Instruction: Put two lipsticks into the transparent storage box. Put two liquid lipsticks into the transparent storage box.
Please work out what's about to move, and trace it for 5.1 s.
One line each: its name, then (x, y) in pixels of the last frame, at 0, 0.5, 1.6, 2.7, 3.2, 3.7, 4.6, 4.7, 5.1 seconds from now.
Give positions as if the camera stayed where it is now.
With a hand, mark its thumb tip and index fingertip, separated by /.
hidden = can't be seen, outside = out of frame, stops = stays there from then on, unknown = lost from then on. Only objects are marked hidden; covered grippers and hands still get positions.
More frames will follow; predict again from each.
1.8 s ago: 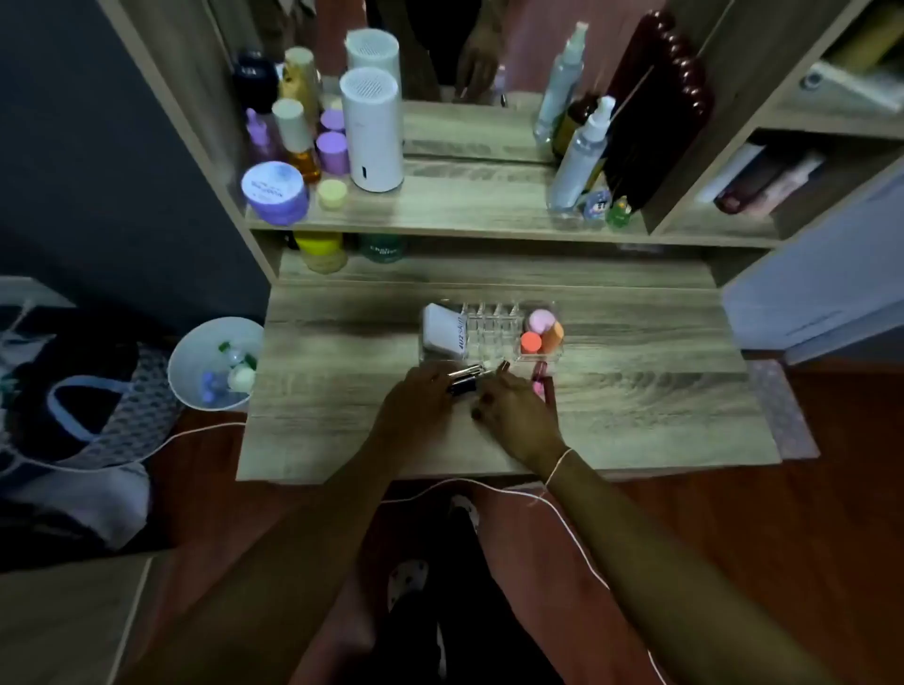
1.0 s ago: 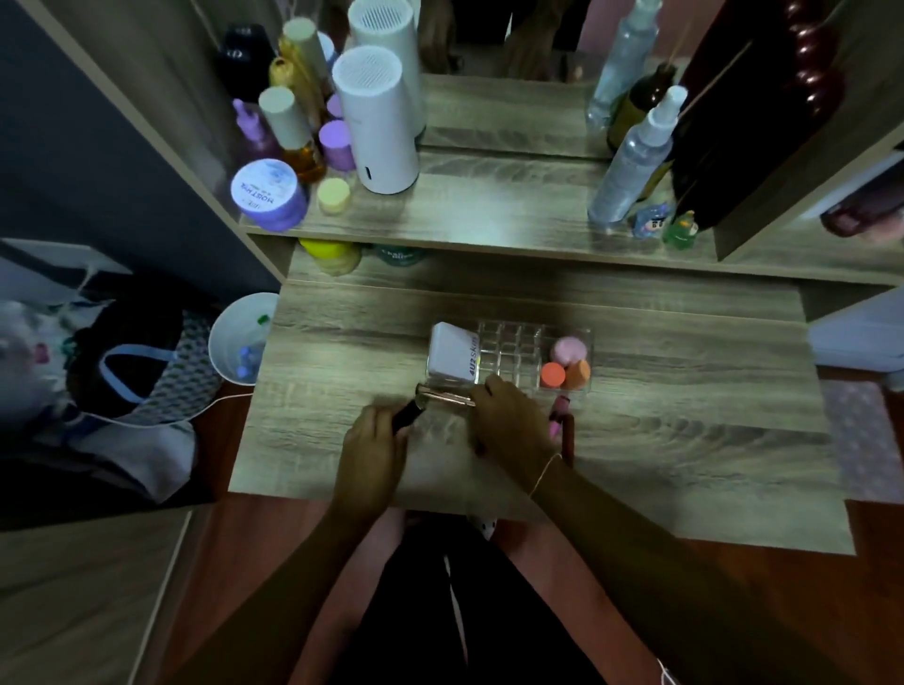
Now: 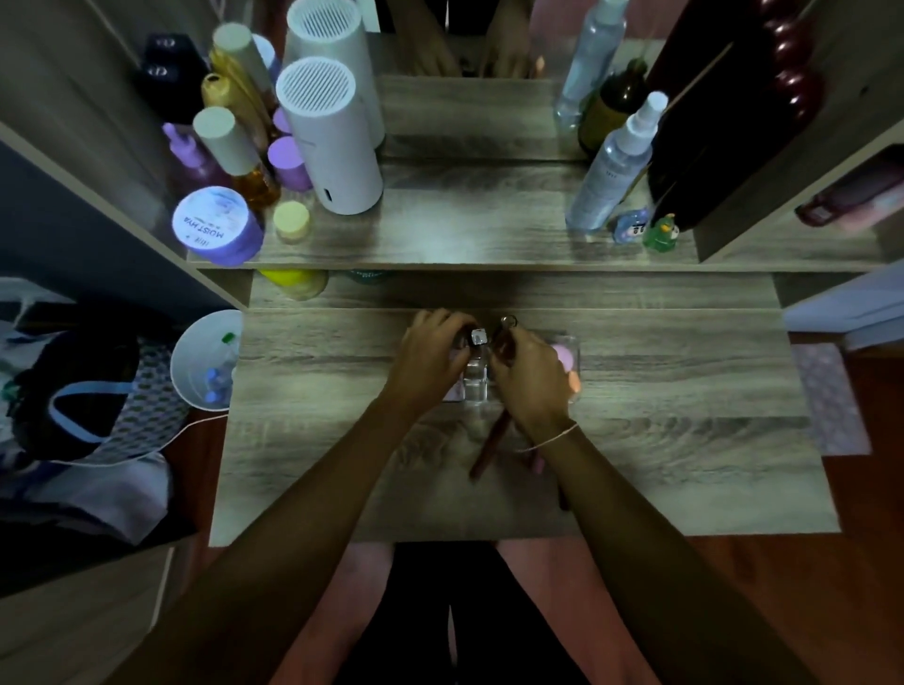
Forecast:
dark red liquid lipstick: (490, 445) (490, 445) (490, 445) (502, 433) (499, 438) (484, 372) (472, 359) stops
dark red liquid lipstick: (564, 499) (564, 499) (564, 499) (565, 459) (565, 443) (541, 402) (531, 347) (530, 346) (524, 343)
left hand: (469, 346)/(472, 323) (467, 351)/(469, 329) (470, 354)/(472, 325) (503, 446)/(493, 426) (501, 449)/(501, 428) (488, 386)/(490, 362) (478, 372)/(472, 357) stops
right hand: (493, 351)/(501, 336) (496, 357)/(503, 334) (501, 360)/(506, 326) (559, 471)/(574, 463) (547, 448)/(570, 449) (530, 420)/(542, 397) (522, 354)/(533, 337) (520, 357)/(531, 338) (517, 359)/(523, 334)

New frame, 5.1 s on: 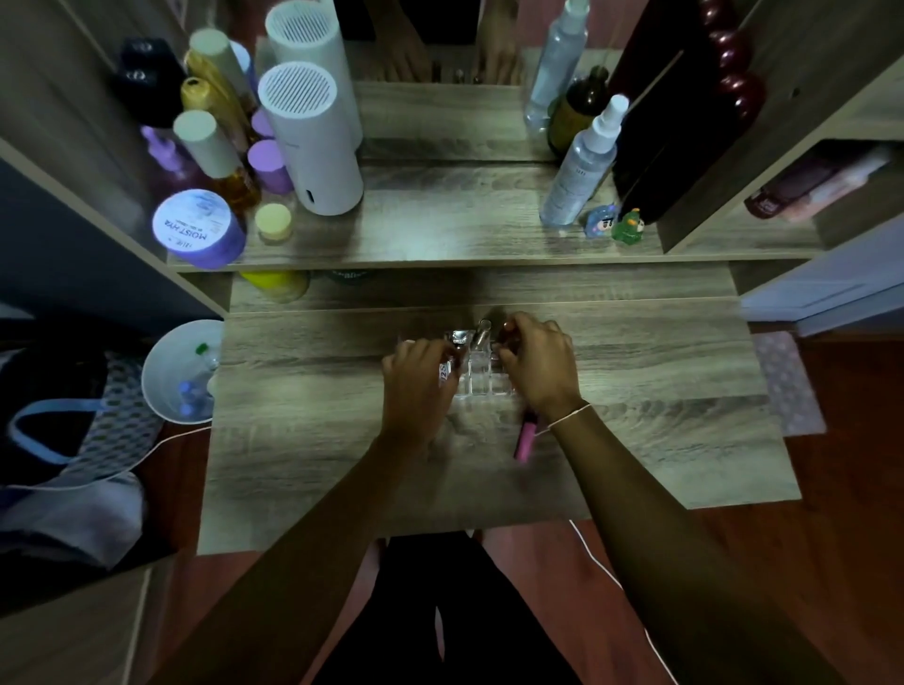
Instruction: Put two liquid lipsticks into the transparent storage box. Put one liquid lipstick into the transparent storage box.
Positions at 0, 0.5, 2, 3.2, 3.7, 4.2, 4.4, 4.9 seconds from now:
pink liquid lipstick: (525, 438) (525, 438) (527, 424) (488, 362) (489, 362) (489, 361) (489, 361) (482, 358)
left hand: (458, 366)/(451, 354) (460, 368)/(450, 356) (466, 451)/(450, 397) (465, 457)/(451, 405) (465, 455)/(451, 406) (467, 457)/(454, 406) (467, 456)/(454, 406) (424, 424)/(384, 373)
right hand: (500, 351)/(504, 327) (498, 345)/(505, 323) (506, 437)/(525, 449) (475, 370)/(485, 363) (478, 374)/(486, 367) (479, 374)/(487, 364) (480, 371)/(488, 364) (531, 437)/(555, 414)

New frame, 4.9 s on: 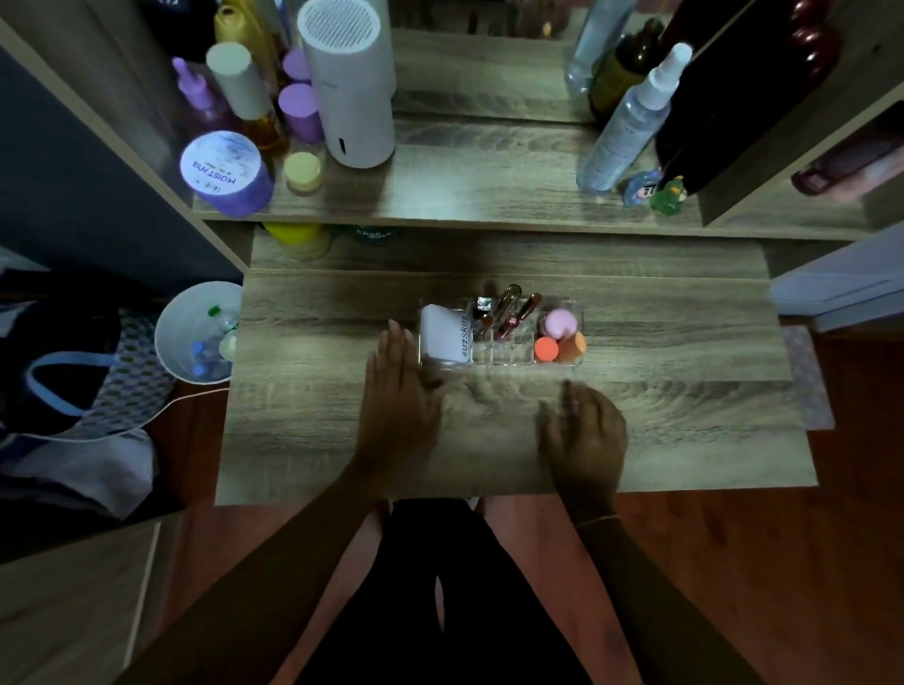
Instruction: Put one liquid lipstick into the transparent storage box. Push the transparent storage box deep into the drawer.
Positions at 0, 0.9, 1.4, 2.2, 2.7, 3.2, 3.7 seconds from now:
left hand: (444, 390)/(406, 337) (442, 360)/(405, 313) (444, 359)/(412, 313) (549, 355)/(523, 303) (623, 349)/(606, 300) (641, 333)/(618, 291) (637, 332)/(618, 286)
right hand: (551, 409)/(576, 388) (540, 365)/(588, 332) (554, 364)/(584, 332) (656, 374)/(677, 352) (729, 373)/(745, 352) (749, 348)/(766, 325) (750, 344)/(764, 320)

